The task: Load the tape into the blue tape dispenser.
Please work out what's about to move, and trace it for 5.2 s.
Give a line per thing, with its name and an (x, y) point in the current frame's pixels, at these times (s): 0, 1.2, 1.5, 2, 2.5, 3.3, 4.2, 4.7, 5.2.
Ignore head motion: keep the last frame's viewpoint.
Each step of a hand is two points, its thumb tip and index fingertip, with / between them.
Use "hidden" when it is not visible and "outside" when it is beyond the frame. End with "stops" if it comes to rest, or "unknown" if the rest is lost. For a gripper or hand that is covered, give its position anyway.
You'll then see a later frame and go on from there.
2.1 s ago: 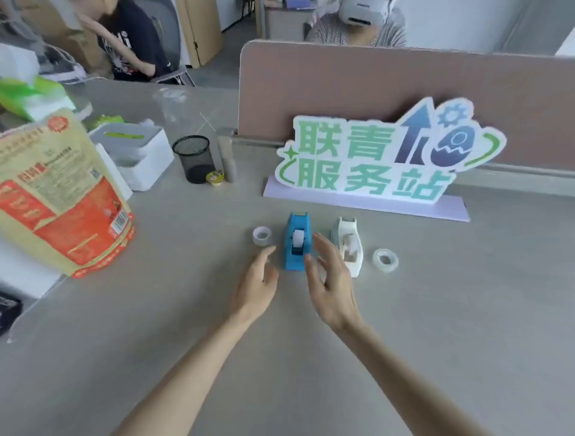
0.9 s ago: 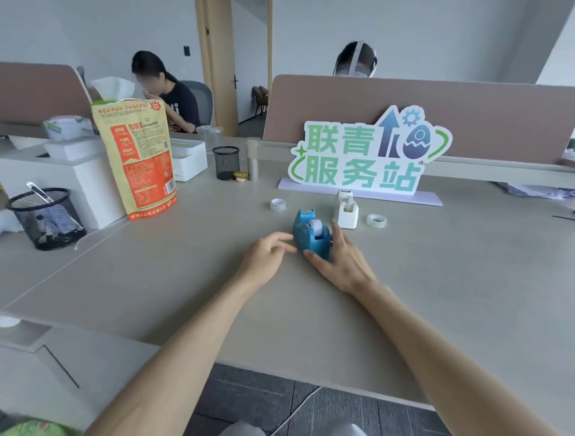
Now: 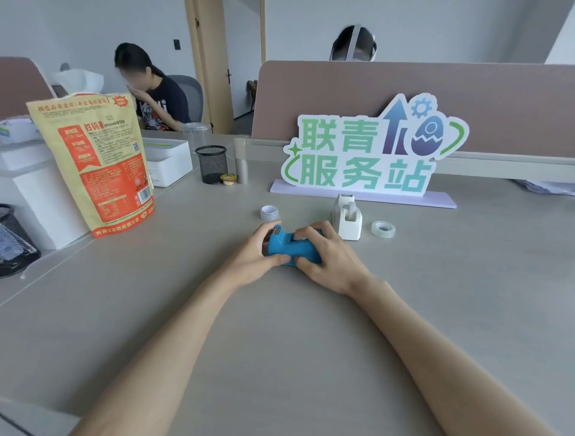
blue tape dispenser: (293, 247) (299, 246) (301, 234) stops
thin pale lavender tape roll: hidden (321, 233) (315, 245) (318, 248) (317, 255) (310, 262) stops
white printed tape roll: (270, 212) (270, 212) (270, 212) (270, 212) (270, 212) (270, 212) (297, 213) (312, 223) (321, 228)
small white tape spindle: hidden (321, 235) (313, 248) (313, 252) (303, 241) (315, 244) (315, 239) (330, 229) (330, 229)
left hand: (288, 258)/(282, 223) (290, 249)/(285, 221) (294, 242)/(284, 213) (319, 261)/(307, 248) (302, 245)/(298, 240) (252, 221)/(263, 204) (285, 213)/(293, 222) (310, 232)/(313, 232) (320, 237)/(322, 232)
right hand: (299, 259)/(295, 240) (329, 231)/(328, 230) (318, 243)/(322, 235) (318, 247)/(328, 247) (316, 251)/(318, 249) (318, 239)/(320, 235) (319, 239)/(317, 240) (338, 228)/(330, 225) (333, 232)/(331, 230)

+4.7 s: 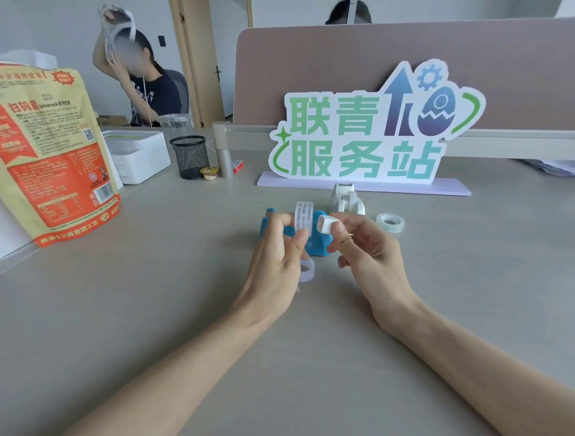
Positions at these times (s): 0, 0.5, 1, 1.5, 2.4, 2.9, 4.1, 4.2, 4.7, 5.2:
white printed tape roll: (304, 218) (315, 224) (318, 228) (321, 231) (327, 243) (330, 244) (311, 208) (312, 208) stops
small white tape spindle: (327, 225) (327, 225) (327, 229) (328, 233) (329, 243) (332, 240) (311, 212) (312, 212) (311, 215) (310, 216)
left hand: (301, 229)/(304, 229) (314, 235)/(316, 229) (321, 241)/(319, 227) (316, 232)/(322, 210) (306, 227)/(309, 232) (323, 241)/(325, 235) (287, 207)/(287, 211) (287, 208)/(286, 211) (289, 214)/(290, 218) (290, 216)/(289, 219)
right hand: (336, 223)/(326, 219) (330, 229)/(328, 226) (329, 229)/(329, 230) (331, 229)/(322, 226) (333, 228)/(322, 230) (341, 219)/(322, 239) (310, 208)/(310, 209) (310, 209)/(309, 210) (315, 213)/(310, 211) (321, 217)/(309, 199)

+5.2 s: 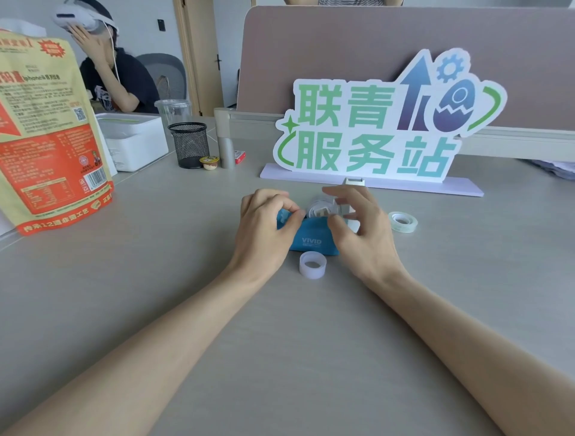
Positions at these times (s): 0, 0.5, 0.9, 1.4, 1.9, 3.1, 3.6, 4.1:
left hand: (299, 211)/(297, 214) (298, 211)/(297, 217) (295, 210)/(295, 215) (270, 198)/(275, 200) (242, 197)/(245, 205) (244, 214)/(263, 205) (232, 218)/(266, 213) (237, 226)/(263, 233)
right hand: (334, 214)/(320, 193) (340, 211)/(320, 204) (340, 214)/(320, 206) (341, 212)/(331, 191) (340, 213)/(329, 194) (341, 211)/(328, 195) stops

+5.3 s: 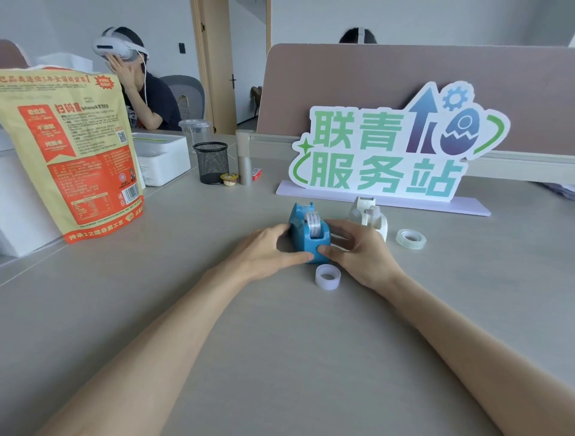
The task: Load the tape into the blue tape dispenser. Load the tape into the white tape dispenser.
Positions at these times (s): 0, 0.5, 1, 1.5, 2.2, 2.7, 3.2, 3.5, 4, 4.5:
blue tape dispenser: (310, 235) (310, 215) stops
white tape dispenser: (369, 220) (369, 220) (369, 220) (369, 220) (369, 220) (365, 224) (367, 292) (362, 292) (369, 293) (375, 285)
thin pale lavender tape roll: (328, 277) (328, 277) (328, 274) (272, 226) (282, 218) stops
white printed tape roll: (313, 224) (311, 206) stops
thin translucent white tape roll: (374, 217) (374, 217) (374, 217) (374, 217) hidden hidden (380, 271) (385, 267) (393, 260) (401, 253)
small white tape spindle: hidden hidden hidden hidden hidden hidden (379, 274) (385, 271) (394, 264) (404, 258)
left hand: (313, 255)/(301, 228) (303, 230)/(290, 214) (340, 283)/(334, 259) (279, 228)/(276, 221) (283, 240)/(280, 213) (300, 251)/(308, 251) (362, 306)/(353, 240) (363, 304)/(351, 262) (363, 304)/(350, 264) (364, 294)/(350, 262)
right hand: (321, 248)/(319, 224) (316, 228)/(316, 218) (354, 248)/(349, 237) (356, 261)/(346, 243) (365, 242)/(369, 225) (367, 240)/(390, 206) (385, 301)/(368, 263) (372, 284)/(352, 271) (381, 271)/(364, 264) (413, 236)/(410, 227)

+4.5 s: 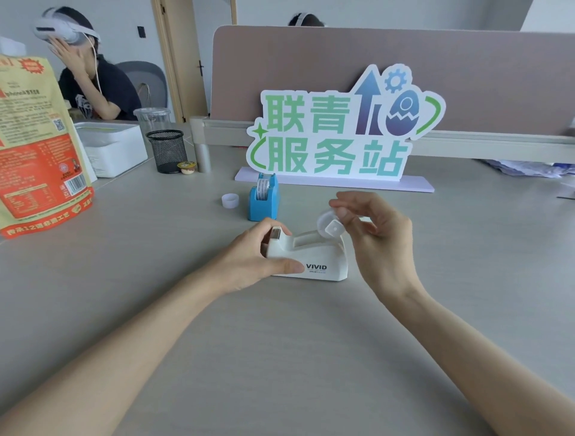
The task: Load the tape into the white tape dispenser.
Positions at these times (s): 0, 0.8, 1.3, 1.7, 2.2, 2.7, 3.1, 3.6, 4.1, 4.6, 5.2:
white tape dispenser: (308, 256) (311, 238) stops
pale green clear tape roll: (359, 215) (359, 215) (359, 215) (359, 215) (359, 215) (364, 230) (346, 226) (337, 231) stops
thin translucent white tape roll: (331, 225) (317, 247) (319, 243) (325, 254) (334, 272) stops
small white tape spindle: (334, 229) (311, 251) (311, 243) (313, 246) (311, 255) (314, 243) (322, 231) (328, 231) (326, 232) (325, 233) (326, 238)
left hand: (304, 266)/(293, 238) (319, 252)/(303, 240) (309, 249)/(303, 238) (311, 254)/(311, 241) (308, 260)/(306, 250) (310, 249)/(320, 227) (322, 240)/(319, 227) (324, 242)/(324, 227) (322, 242)/(321, 229) (323, 244)/(318, 235) (328, 251)/(318, 242)
right hand: (343, 209)/(336, 200) (317, 239)/(322, 223) (320, 238)/(326, 223) (338, 249)/(333, 238) (367, 232)/(357, 231) (365, 235)/(364, 225) (358, 233)/(346, 226) (348, 240)/(334, 233) (349, 241)/(335, 237) (336, 251)/(331, 238) (341, 255)/(334, 239)

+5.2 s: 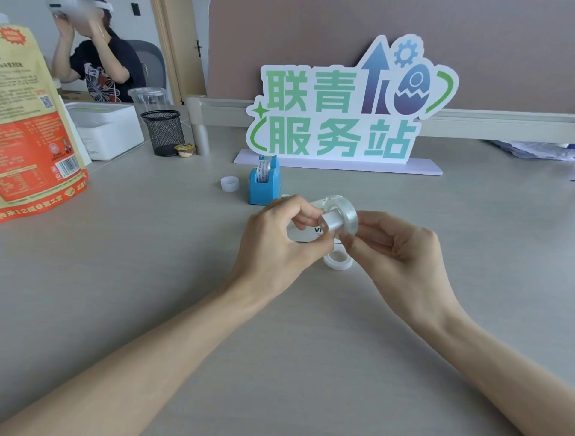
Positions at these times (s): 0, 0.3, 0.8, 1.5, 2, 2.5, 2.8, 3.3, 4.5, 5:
pale green clear tape roll: (341, 217) (338, 218) (338, 226) (344, 219) (341, 222) (341, 230) (339, 233) (343, 223) (336, 196) (330, 201)
small white tape spindle: (331, 220) (329, 222) (336, 226) (343, 226) (339, 229) (339, 237) (337, 240) hidden (333, 200) (329, 205)
left hand: (333, 234)/(322, 225) (334, 234)/(323, 226) (327, 226)/(340, 210) (341, 230)/(342, 205) (334, 230)/(340, 217) (335, 238)/(338, 230) (332, 243)/(329, 236) (329, 219)/(331, 210) (311, 189)/(309, 194) (308, 198)/(307, 201)
right hand: (346, 239)/(339, 221) (344, 241)/(335, 223) (348, 232)/(352, 227) (353, 230)/(348, 223) (349, 233)/(344, 223) (347, 241)/(343, 232) (345, 243)/(342, 237) (343, 233)/(349, 227) (353, 198)/(344, 175) (351, 200)/(335, 183)

